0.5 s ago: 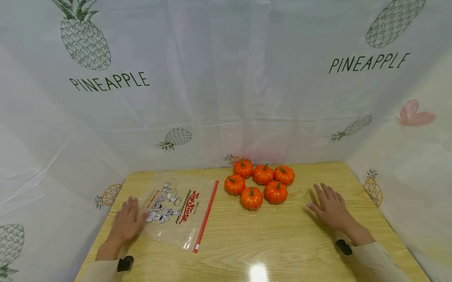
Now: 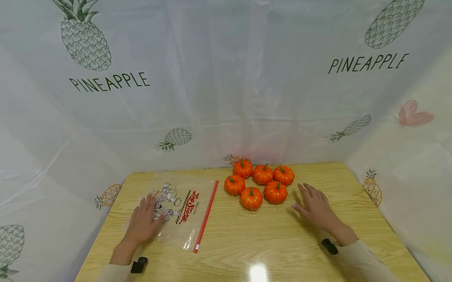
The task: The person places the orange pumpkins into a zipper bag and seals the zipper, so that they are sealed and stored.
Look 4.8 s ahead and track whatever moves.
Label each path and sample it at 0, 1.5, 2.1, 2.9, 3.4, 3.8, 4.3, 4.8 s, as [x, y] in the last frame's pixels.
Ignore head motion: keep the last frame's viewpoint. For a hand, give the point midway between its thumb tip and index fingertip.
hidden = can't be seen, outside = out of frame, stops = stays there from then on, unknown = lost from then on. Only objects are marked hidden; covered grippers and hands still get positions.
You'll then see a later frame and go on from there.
small orange pumpkin: [275, 193] [275, 193] [274, 193] [275, 193] [279, 196] [282, 199] [270, 203] [247, 211]
left hand: [158, 208] [208, 231] [209, 236] [201, 229] [196, 224] [196, 221] stops
right hand: [298, 197] [285, 195] [281, 195] [283, 196] [287, 200] [289, 204] [276, 206] [252, 215]

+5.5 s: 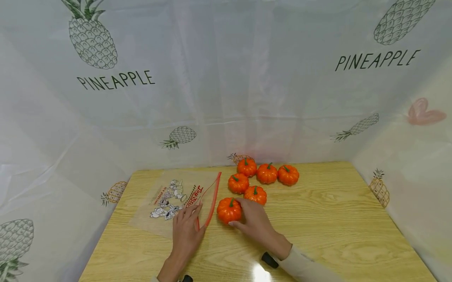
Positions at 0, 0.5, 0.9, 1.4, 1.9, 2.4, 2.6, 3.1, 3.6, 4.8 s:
small orange pumpkin: [230, 211] [215, 211] [210, 211] [206, 212] [203, 212] [205, 213] [198, 210] stops
small orange pumpkin: [255, 197] [255, 197] [255, 197] [255, 197] [255, 197] [255, 197] [255, 197] [254, 198] [254, 198] [227, 210]
right hand: [234, 214] [218, 214] [210, 214] [206, 214] [206, 213] [208, 212] [218, 211] [255, 201] [259, 201] [230, 212]

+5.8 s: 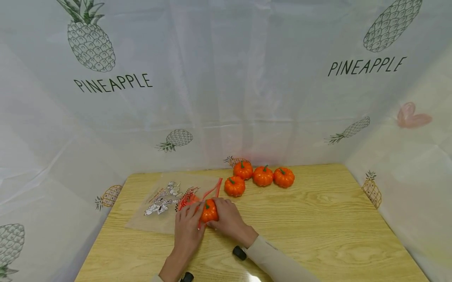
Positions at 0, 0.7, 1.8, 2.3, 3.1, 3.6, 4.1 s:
small orange pumpkin: [208, 211] [208, 211] [203, 217] [197, 215] stops
right hand: [209, 214] [213, 214] [207, 217] [227, 205] [239, 191] [238, 189] [235, 196]

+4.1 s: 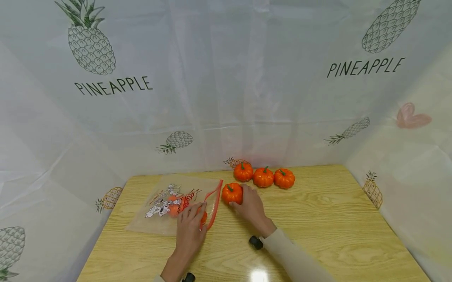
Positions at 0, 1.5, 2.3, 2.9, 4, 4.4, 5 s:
small orange pumpkin: [232, 194] [208, 212] [206, 214] [202, 215] [199, 214] stops
right hand: [236, 197] [211, 215] [212, 219] [209, 220] [276, 195] [288, 188] [290, 182]

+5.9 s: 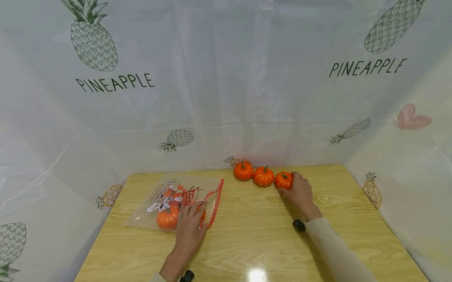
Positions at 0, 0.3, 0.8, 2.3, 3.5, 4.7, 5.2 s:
small orange pumpkin: [284, 181] [286, 186] [279, 199] [219, 209] [215, 204] [206, 200] [204, 199]
right hand: [290, 184] [291, 189] [284, 203] [221, 211] [220, 207] [214, 209] [213, 208]

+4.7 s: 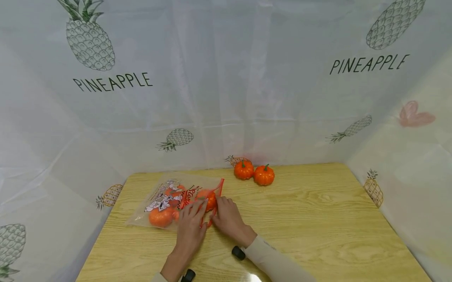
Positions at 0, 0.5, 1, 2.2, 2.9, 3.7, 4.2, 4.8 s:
small orange pumpkin: [264, 175] [264, 175] [264, 175] [264, 175] [263, 176] [264, 177] [267, 186] [251, 199]
right hand: [215, 209] [213, 208] [215, 210] [273, 186] [271, 177] [269, 178] [271, 189] [254, 201]

